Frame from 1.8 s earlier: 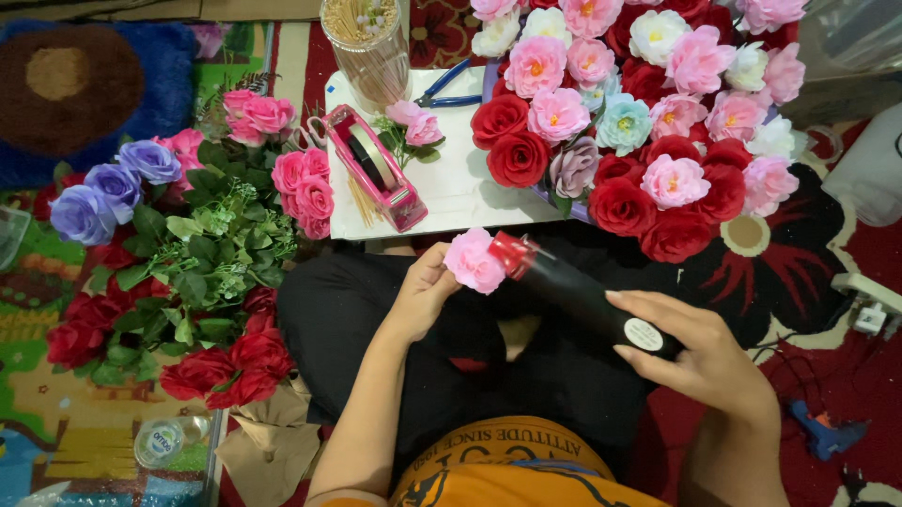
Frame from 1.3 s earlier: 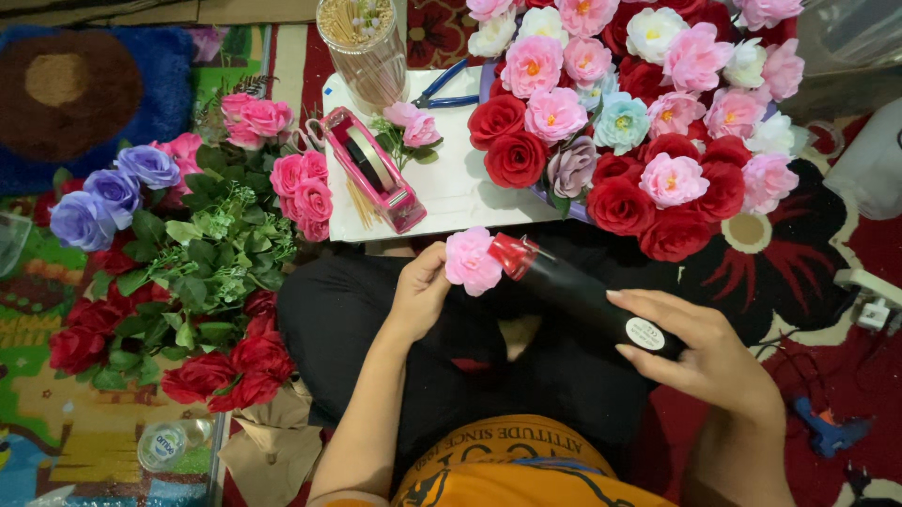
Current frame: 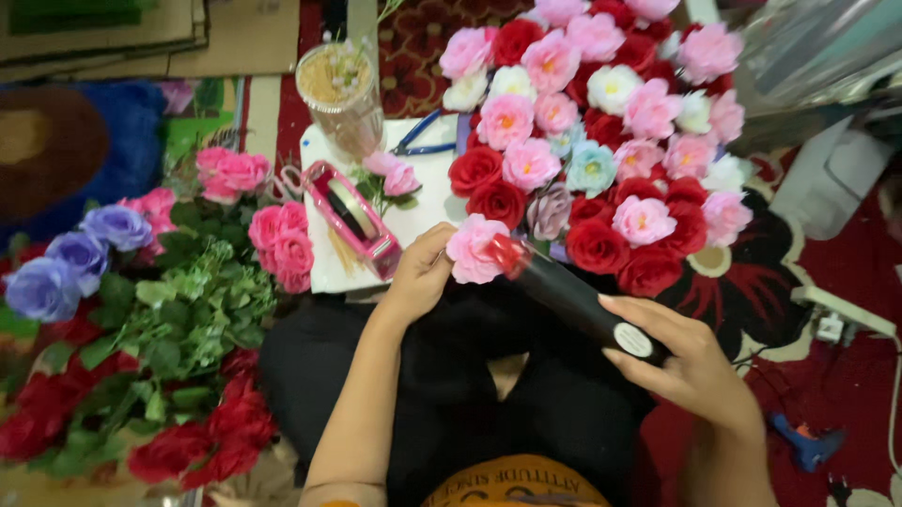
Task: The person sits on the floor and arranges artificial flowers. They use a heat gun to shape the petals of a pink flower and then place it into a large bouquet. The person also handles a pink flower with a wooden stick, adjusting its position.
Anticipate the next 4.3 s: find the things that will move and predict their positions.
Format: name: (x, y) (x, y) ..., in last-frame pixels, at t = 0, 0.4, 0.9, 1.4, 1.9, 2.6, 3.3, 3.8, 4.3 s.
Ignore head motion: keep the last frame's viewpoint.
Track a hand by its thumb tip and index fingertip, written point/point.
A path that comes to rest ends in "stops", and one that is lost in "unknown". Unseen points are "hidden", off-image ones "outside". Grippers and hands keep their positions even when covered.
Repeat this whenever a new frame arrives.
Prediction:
pink artificial flower on a wooden stick: (476, 249) (483, 216) (468, 224) (471, 233) (469, 239) (453, 233) (469, 232) (460, 236) (468, 240)
black heat gun with red tip: (578, 300) (573, 258) (560, 255) (570, 261) (576, 277) (565, 285) (542, 307) (573, 271) (566, 272)
left hand: (458, 245)/(473, 248) (469, 211)/(484, 216) (451, 223)/(460, 227) (456, 233)/(469, 226) (456, 235)/(471, 242) (449, 231)/(463, 226) (456, 230)/(464, 232) (457, 235)/(466, 228) (462, 240)/(473, 229)
right hand: (610, 357)/(605, 303) (591, 316)/(594, 260) (583, 314)/(585, 259) (597, 322)/(593, 264) (611, 334)/(600, 276) (601, 344)/(588, 287) (578, 360)/(563, 307) (602, 332)/(595, 272) (598, 331)/(587, 274)

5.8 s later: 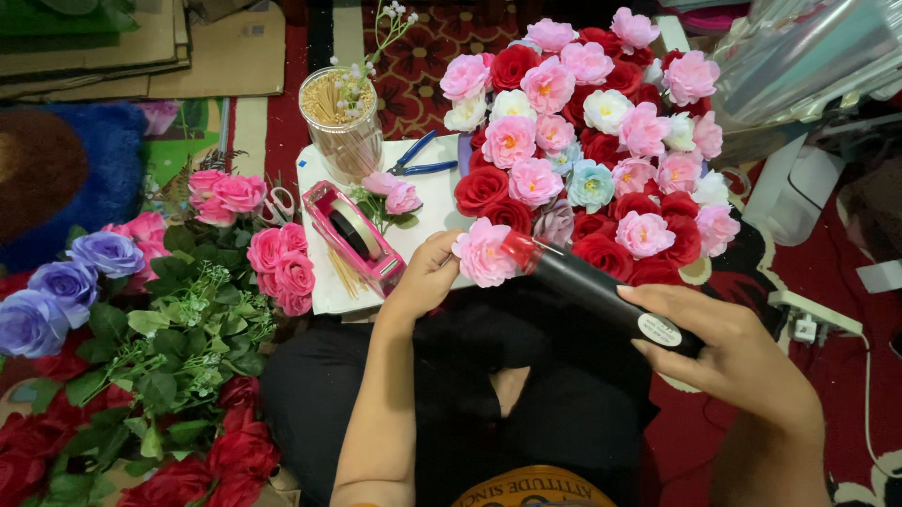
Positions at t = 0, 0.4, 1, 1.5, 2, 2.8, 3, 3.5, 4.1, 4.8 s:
pink artificial flower on a wooden stick: (485, 252) (491, 269) (480, 259) (479, 255) (484, 260) (467, 248) (464, 247) (478, 252) (489, 259) (484, 251)
black heat gun with red tip: (602, 296) (590, 289) (597, 290) (581, 326) (589, 287) (585, 307) (596, 304) (601, 292) (603, 273) (592, 290)
left hand: (465, 251)/(476, 262) (477, 259)/(480, 278) (455, 264)/(465, 268) (463, 255)/(476, 247) (472, 255)/(486, 250) (467, 248)/(473, 222) (463, 248)/(469, 228) (463, 247)/(471, 247) stops
right hand: (640, 348)/(623, 297) (627, 341)/(606, 287) (638, 346)/(621, 289) (631, 375)/(604, 325) (626, 345)/(610, 292) (621, 361)/(607, 308) (633, 359)/(620, 307) (633, 352)/(624, 295) (629, 332)/(627, 275) (629, 348)/(615, 290)

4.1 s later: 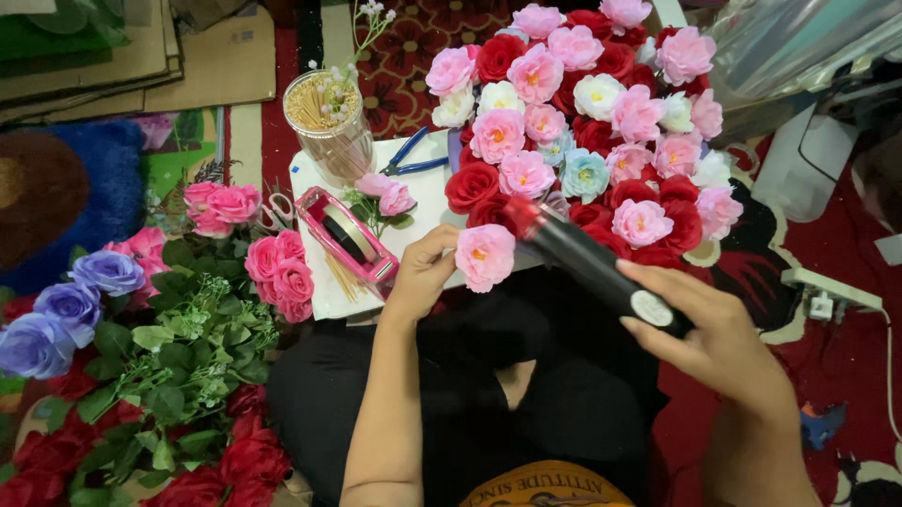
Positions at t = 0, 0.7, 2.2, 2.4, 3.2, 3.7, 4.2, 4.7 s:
pink artificial flower on a wooden stick: (483, 258) (478, 250) (479, 256) (477, 244) (473, 242) (478, 250) (467, 238) (468, 242)
black heat gun with red tip: (599, 268) (588, 286) (572, 277) (582, 265) (587, 265) (579, 274) (558, 312) (603, 279)
left hand: (465, 251)/(476, 244) (462, 247)/(471, 243) (465, 248)/(475, 243) (460, 245)/(471, 243) (462, 246)/(473, 223) (462, 251)/(478, 249) (457, 244)/(459, 249) (455, 244)/(463, 229)
right hand: (628, 327)/(623, 269) (629, 345)/(611, 286) (613, 333)/(597, 281) (619, 323)/(608, 267) (622, 323)/(610, 265) (620, 330)/(604, 275) (608, 357)/(578, 309) (635, 337)/(626, 279)

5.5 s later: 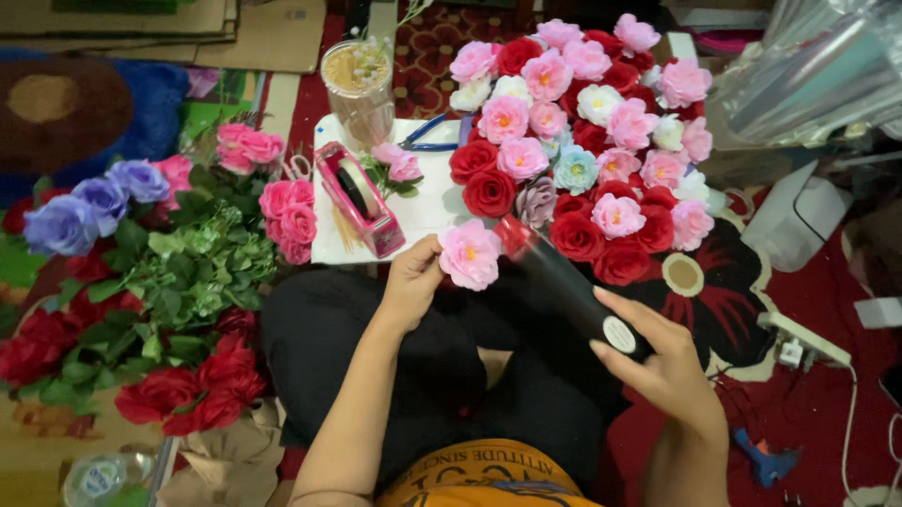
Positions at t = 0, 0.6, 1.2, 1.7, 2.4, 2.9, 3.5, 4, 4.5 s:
pink artificial flower on a wooden stick: (469, 255) (434, 226) (395, 195) (405, 198) (423, 217) (436, 220) (440, 214) (435, 236) (436, 227)
black heat gun with red tip: (575, 290) (534, 296) (475, 247) (431, 178) (430, 165) stops
left hand: (452, 256)/(459, 258) (426, 229)/(429, 211) (396, 198)/(391, 175) (400, 198)/(399, 180) (423, 215)/(424, 204) (436, 217)/(443, 205) (444, 226)/(447, 217) (444, 234)/(451, 227) (446, 235)/(452, 220)
right hand: (596, 347)/(596, 295) (567, 349)/(564, 298) (489, 303)/(497, 245) (438, 230)/(447, 193) (396, 260)/(467, 161) (403, 270)/(411, 157) (413, 274)/(423, 162) (422, 241)/(409, 209) (423, 235)/(415, 209)

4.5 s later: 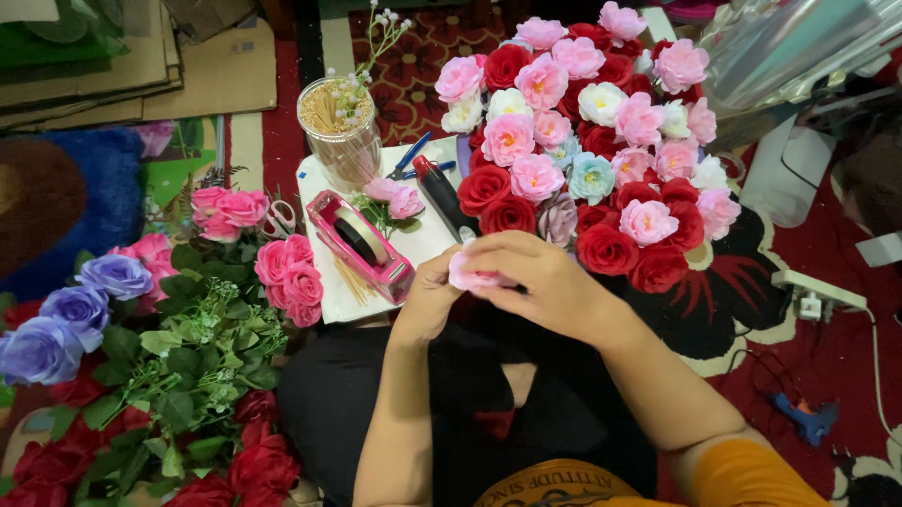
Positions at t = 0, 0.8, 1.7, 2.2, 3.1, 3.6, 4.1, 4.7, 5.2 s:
pink artificial flower on a wooden stick: (476, 273) (486, 269) (491, 259) (493, 262) (497, 261) (496, 263) (494, 293) (518, 309) (516, 305)
left hand: (480, 274)/(484, 257) (481, 266)/(479, 261) (489, 264)/(479, 256) (489, 262)/(486, 258) (486, 263)/(490, 262) (484, 267)/(489, 262) (488, 287)/(491, 281) (520, 303)/(513, 283) (503, 314)/(471, 276)
right hand: (473, 291)/(460, 265) (459, 305)/(492, 206) (462, 291)/(483, 208) (500, 255)/(503, 201) (508, 240)/(497, 215) (510, 240)/(496, 221) (512, 278)/(500, 258) (525, 294)/(523, 275) (540, 296)/(535, 272)

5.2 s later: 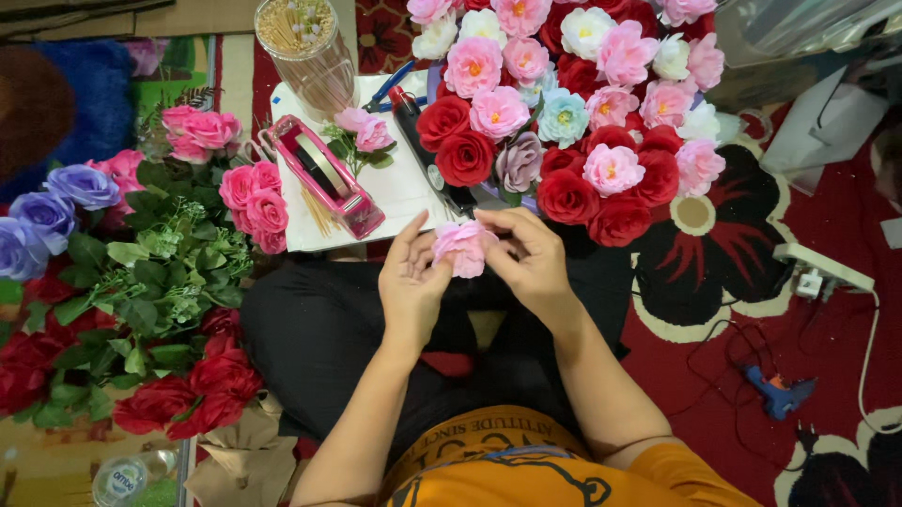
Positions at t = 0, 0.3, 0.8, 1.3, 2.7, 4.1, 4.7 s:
pink artificial flower on a wooden stick: (461, 248) (466, 244) (459, 247) (454, 251) (458, 257) (863, 111) outside
left hand: (450, 257)/(422, 214) (461, 259)/(430, 216) (450, 252)/(457, 246) (445, 253)/(451, 251) (456, 256)/(456, 253) (466, 246)/(473, 236) (495, 210)/(505, 202)
right hand: (483, 239)/(478, 214) (486, 234)/(480, 215) (467, 257)/(482, 195) (458, 270)/(463, 223) (433, 310)/(445, 235) (828, 132)/(877, 88) outside

